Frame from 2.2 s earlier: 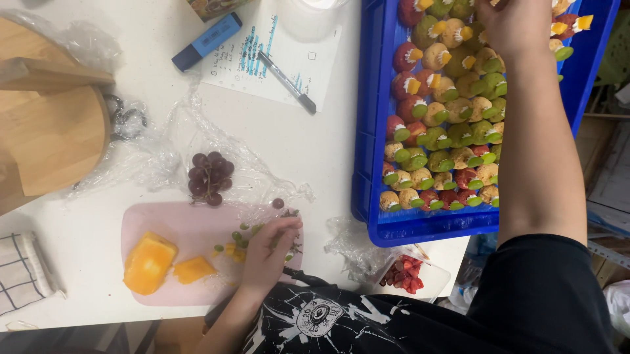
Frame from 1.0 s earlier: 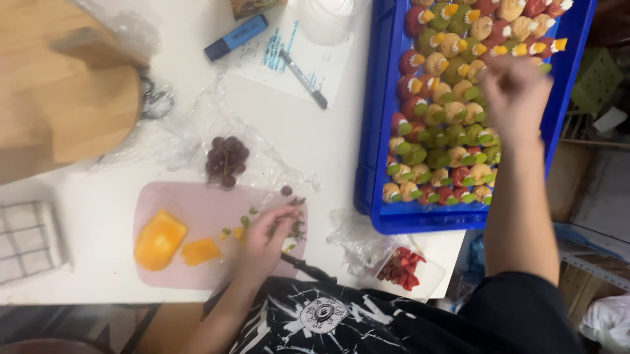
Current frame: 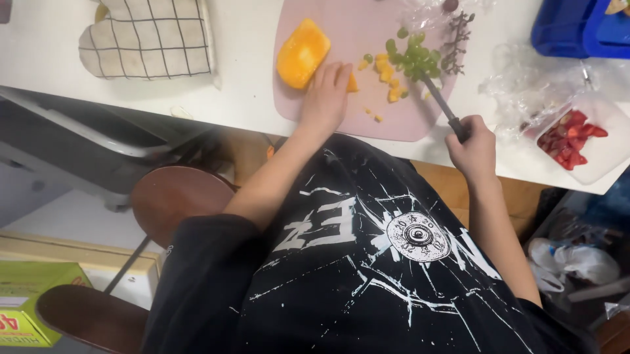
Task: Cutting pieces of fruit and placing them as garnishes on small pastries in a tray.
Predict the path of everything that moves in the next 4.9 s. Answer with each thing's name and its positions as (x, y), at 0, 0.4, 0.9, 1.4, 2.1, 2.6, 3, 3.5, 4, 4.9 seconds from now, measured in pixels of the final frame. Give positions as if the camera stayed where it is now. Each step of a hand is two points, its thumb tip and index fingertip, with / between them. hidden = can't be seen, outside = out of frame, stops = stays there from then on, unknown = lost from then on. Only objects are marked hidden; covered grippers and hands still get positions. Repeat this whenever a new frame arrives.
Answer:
black-handled knife: (446, 109) (381, 120) (376, 113) (369, 111) (390, 136) (370, 112) (367, 110) (386, 134) (364, 113) (398, 134)
small mango slice: (345, 82) (353, 86) (354, 83) (353, 82) (347, 81) (347, 83) (347, 83) (345, 83) (342, 84) (360, 74)
left hand: (343, 93)/(345, 66) (349, 100)/(350, 74) (354, 98)/(349, 73) (353, 95)/(349, 71) (351, 91)/(344, 69) (347, 95)/(343, 73) (350, 95)/(343, 73) (347, 95)/(339, 75) (344, 94)/(337, 76) (360, 84)/(367, 62)
right hand: (448, 135)/(458, 127) (390, 131)/(386, 145) (380, 122)/(380, 137) (373, 120)/(372, 130) (394, 146)/(393, 158) (375, 121)/(376, 134) (370, 119)/(371, 131) (391, 143)/(391, 154) (368, 120)/(370, 133) (403, 144)/(400, 164)

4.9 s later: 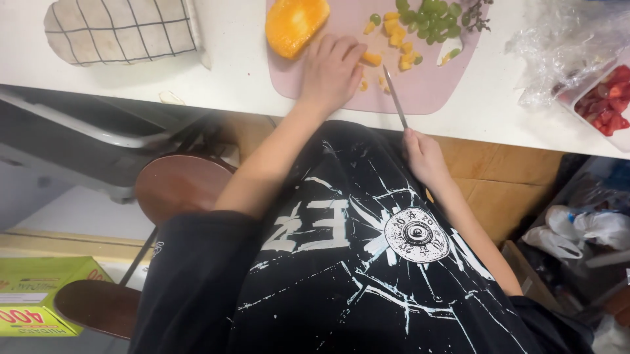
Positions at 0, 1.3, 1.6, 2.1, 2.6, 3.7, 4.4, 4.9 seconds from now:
black-handled knife: (403, 118) (384, 100) (384, 99) (397, 111) (394, 112) (384, 105) (386, 109) (376, 104)
small mango slice: (354, 57) (350, 56) (351, 55) (353, 51) (343, 51) (338, 58) (340, 61) (337, 65)
left hand: (356, 67)/(362, 41) (363, 68)/(359, 61) (363, 65)/(360, 59) (361, 55)/(360, 42) (359, 61)/(361, 45) (356, 74)/(353, 65) (354, 79)/(351, 67) (350, 79)/(346, 73)
right hand: (408, 130)/(406, 151) (390, 112)/(391, 127) (389, 110)/(390, 124) (401, 121)/(399, 139) (398, 122)/(397, 138) (388, 116)/(388, 135) (392, 119)/(393, 133) (381, 114)/(384, 126)

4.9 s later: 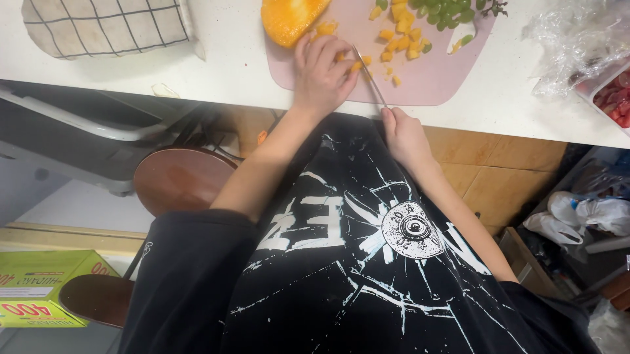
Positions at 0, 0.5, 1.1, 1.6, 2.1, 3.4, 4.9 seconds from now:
black-handled knife: (381, 98) (387, 98) (405, 109) (383, 101) (392, 101) (384, 94) (389, 111)
small mango slice: (341, 57) (335, 53) (334, 52) (333, 51) (329, 45) (336, 63) hidden
left hand: (354, 72)/(350, 66) (363, 73)/(360, 57) (356, 65)/(350, 61) (357, 67)/(351, 63) (362, 65)/(358, 54) (354, 56)/(350, 45) (348, 51)/(349, 42)
right hand: (385, 110)/(388, 122) (390, 109)/(391, 122) (408, 122)/(406, 137) (388, 113)/(390, 126) (394, 114)/(396, 128) (389, 106)/(390, 117) (391, 120)/(392, 126)

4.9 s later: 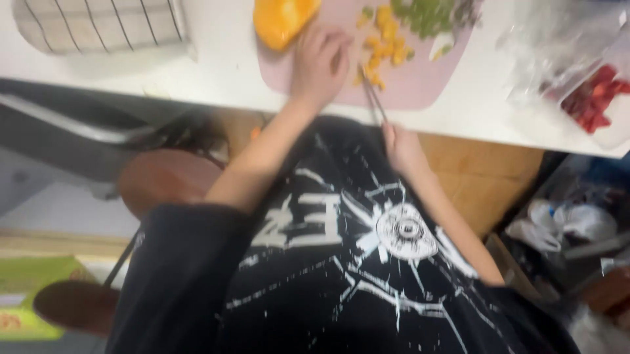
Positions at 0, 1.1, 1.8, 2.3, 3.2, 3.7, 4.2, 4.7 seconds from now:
black-handled knife: (382, 114) (428, 113) (439, 89) (404, 93) (337, 99) stops
small mango cube: hidden hidden hidden (396, 104) (425, 103) (434, 122) (427, 118) hidden
left hand: (345, 54)/(346, 45) (352, 57)/(357, 41) (367, 59)/(375, 50) (385, 107)/(394, 97) (418, 114)/(421, 98) (415, 119)/(427, 104) (412, 112)/(426, 104) (431, 128)/(442, 111)
right hand: (384, 123)/(384, 129) (425, 128)/(426, 137) (421, 97)/(430, 82) (396, 115)/(401, 101) (421, 125)/(427, 98) (424, 129)/(431, 113) (429, 128)/(428, 112) (454, 143)/(452, 133)

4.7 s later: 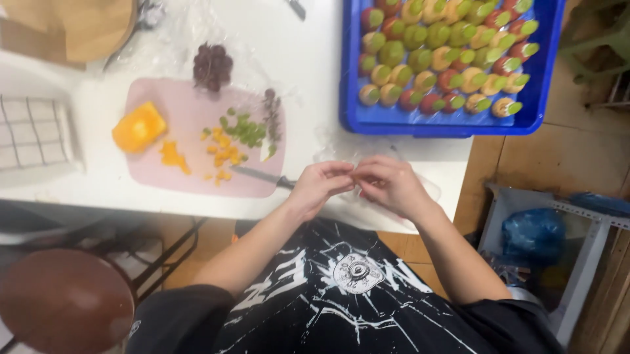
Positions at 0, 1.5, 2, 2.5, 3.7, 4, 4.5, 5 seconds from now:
left hand: (346, 180)/(352, 168) (319, 130)/(315, 119) (324, 128)/(320, 116) (323, 126)/(318, 115) (239, 159)/(237, 144) (242, 159)/(241, 150) (228, 168)/(225, 155) (233, 170)/(232, 162)

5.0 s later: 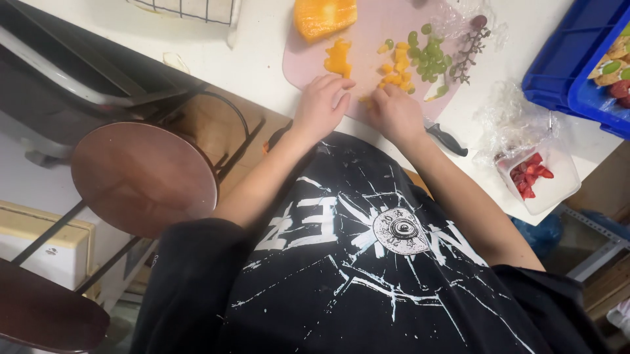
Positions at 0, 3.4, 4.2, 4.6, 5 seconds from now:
left hand: (347, 95)/(351, 84) (533, 77)/(538, 68) (349, 57)/(338, 27) (348, 69)/(344, 48) (352, 66)/(351, 47)
right hand: (373, 104)/(377, 101) outside (434, 106)/(434, 101) (390, 62)/(393, 55) (387, 57)/(387, 51)

